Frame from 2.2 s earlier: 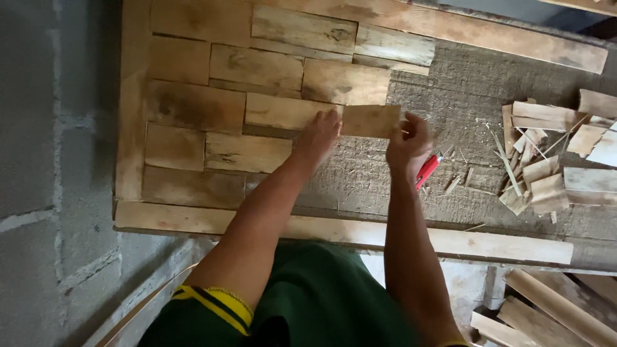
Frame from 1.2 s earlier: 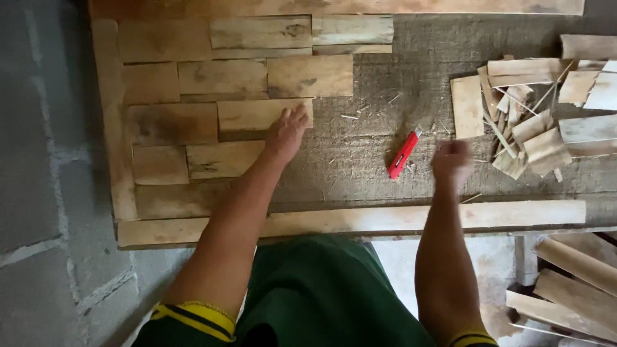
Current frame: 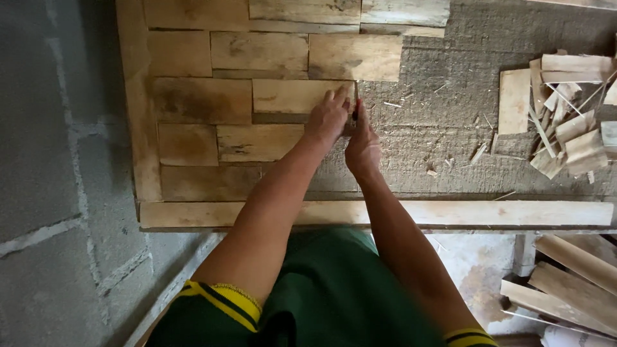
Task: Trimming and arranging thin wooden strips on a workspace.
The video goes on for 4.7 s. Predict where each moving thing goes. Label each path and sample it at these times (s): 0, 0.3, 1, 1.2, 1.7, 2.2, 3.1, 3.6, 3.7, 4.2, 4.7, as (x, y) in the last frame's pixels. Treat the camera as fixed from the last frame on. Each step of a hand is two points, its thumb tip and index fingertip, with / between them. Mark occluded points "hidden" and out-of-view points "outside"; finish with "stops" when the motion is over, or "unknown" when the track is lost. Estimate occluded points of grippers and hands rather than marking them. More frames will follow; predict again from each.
red utility knife: (358, 108) (358, 109) (356, 106) (354, 106) (355, 140) (441, 141) (457, 145) stops
left hand: (349, 103)/(346, 86) (350, 107)/(346, 97) (338, 111)/(347, 93) (339, 112)/(345, 95) (346, 106)/(343, 88) (332, 113)/(336, 100) (391, 185)/(394, 151) (397, 189)/(399, 155) stops
right hand: (355, 128)/(365, 99) (356, 130)/(365, 100) (354, 126)/(362, 96) (358, 127)/(359, 95) (359, 167)/(361, 132) (429, 166)/(452, 143) (585, 135)/(596, 147) (597, 96)/outside (606, 90)/outside outside/(606, 99) outside

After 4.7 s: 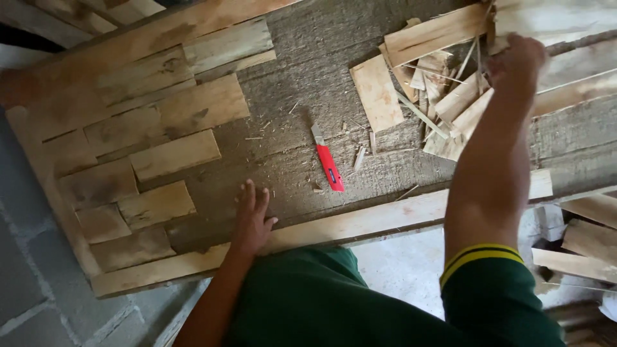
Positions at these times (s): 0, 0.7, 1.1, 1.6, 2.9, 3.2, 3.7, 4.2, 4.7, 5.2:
red utility knife: (328, 164) (328, 164) (328, 164) (328, 164) (328, 164) (328, 164) (324, 146) (315, 176) (327, 174) (325, 156)
wide stained wood veneer strip: hidden (443, 75) (354, 137) (362, 133) (113, 186) (71, 212) (138, 175) (220, 158) (256, 141) (273, 175)
long pale veneer strip with a brown end: hidden (494, 58) (424, 103) (424, 103) (388, 110) (420, 77) stops
left hand: (277, 220)/(266, 188) (271, 221)/(263, 190) (266, 223)/(259, 191) (264, 222)/(258, 190) (157, 227)/(147, 224) (126, 238)/(115, 240) (189, 206)/(181, 204) (254, 191)/(251, 180) (255, 195)/(254, 185) (229, 185)/(242, 172)
right hand: (510, 39)/(520, 41) (382, 118)/(369, 128) (315, 180)/(317, 186) (351, 196)/(356, 188) (325, 140)/(316, 117) (350, 111)/(346, 85) (321, 157)/(333, 139) (293, 181)/(300, 173) (309, 175)/(313, 166) (320, 149)/(331, 135)

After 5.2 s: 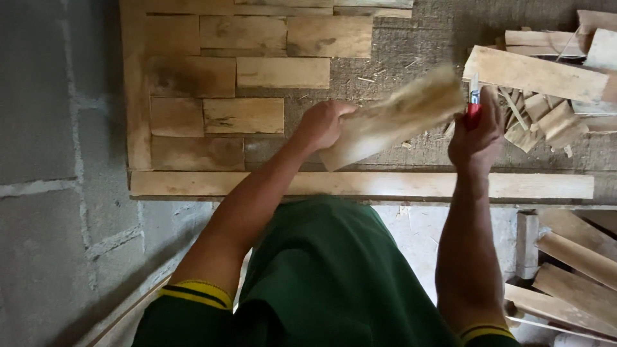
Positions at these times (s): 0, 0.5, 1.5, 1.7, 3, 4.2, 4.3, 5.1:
red utility knife: (473, 109) (453, 128) (415, 118) (424, 133) (412, 116) (395, 97) stops
wide stained wood veneer strip: (392, 119) (374, 125) (352, 112) (359, 103) (350, 113) (340, 107) stops
left hand: (338, 118)/(355, 109) (300, 96)/(308, 82) (287, 130)/(287, 126) (301, 130)/(301, 125) (302, 140)/(300, 139) (312, 165)/(291, 134) stops
right hand: (465, 103)/(489, 90) (433, 134)/(436, 132) (405, 121)/(406, 119) (413, 132)/(415, 131) (407, 118)/(410, 110) (394, 102)/(397, 94) stops

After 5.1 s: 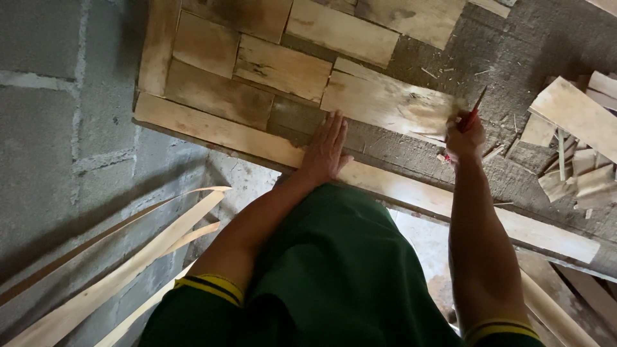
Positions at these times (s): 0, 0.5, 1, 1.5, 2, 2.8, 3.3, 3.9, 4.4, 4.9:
red utility knife: (469, 120) (471, 121) (452, 186) (464, 210) (544, 157) (495, 162) (496, 172) (497, 170) (492, 167) (515, 125)
wide stained wood veneer strip: (390, 102) (392, 101) (476, 95) (481, 125) (481, 128) (479, 128) (481, 134) (474, 130) (478, 131) (482, 126)
left hand: (352, 159)/(344, 120) (352, 157)/(345, 119) (422, 151)/(423, 132) (434, 154)/(439, 134) (431, 156)/(435, 138) (420, 156)/(422, 144) (419, 158)/(421, 147) (414, 159)/(418, 147) (428, 165)/(429, 154) (462, 142)/(486, 130)
right hand: (449, 123)/(457, 112) (451, 124)/(457, 113) (438, 172)/(442, 173) (455, 195)/(459, 194) (533, 149)/(542, 137) (475, 167)/(473, 164) (475, 170)/(476, 167) (470, 171)/(479, 166) (478, 168)/(481, 164) (508, 134)/(523, 119)

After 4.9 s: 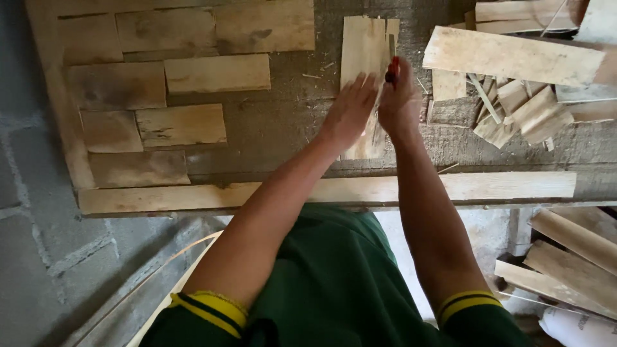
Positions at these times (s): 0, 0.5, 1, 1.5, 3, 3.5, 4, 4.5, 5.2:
red utility knife: (392, 67) (390, 59) (385, 49) (386, 49) (381, 49) (379, 59) (376, 65) (377, 69) (379, 82)
left hand: (360, 104)/(377, 83) (365, 100)/(366, 83) (356, 119)/(367, 82) (357, 99)/(369, 81) (366, 86)/(367, 73) (367, 84)/(368, 74) (363, 79)/(364, 67) (351, 111)/(368, 71) (350, 116)/(369, 72)
right hand: (394, 78)/(394, 58) (389, 64)/(392, 45) (387, 66)/(388, 34) (392, 60)/(385, 35) (371, 74)/(383, 34) (368, 79)/(386, 43) (379, 83)/(382, 51) (378, 91)/(381, 57) (385, 99)/(385, 69)

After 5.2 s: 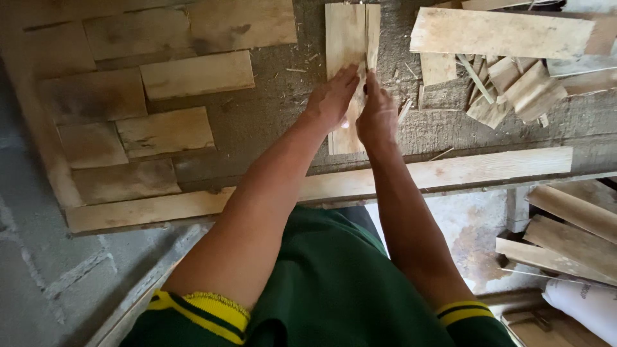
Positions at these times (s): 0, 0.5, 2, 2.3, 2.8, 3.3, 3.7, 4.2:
red utility knife: (366, 85) (367, 102) (366, 183) (394, 158) (404, 112) (422, 96) (379, 96) (388, 94)
narrow wood veneer sliver: hidden hidden (374, 93) (374, 93) (399, 78) (550, 61) stops
left hand: (340, 120)/(355, 74) (342, 120)/(360, 68) (339, 129)/(364, 79) (335, 116)/(364, 85) (334, 119)/(354, 73) (341, 123)/(358, 71) (340, 119)/(352, 76) (334, 117)/(336, 97)
right hand: (374, 101)/(371, 71) (371, 122)/(369, 88) (371, 202)/(373, 169) (388, 171)/(393, 162) (390, 121)/(397, 121) (413, 106)/(421, 102) (371, 109)/(382, 105) (380, 100)/(392, 101)

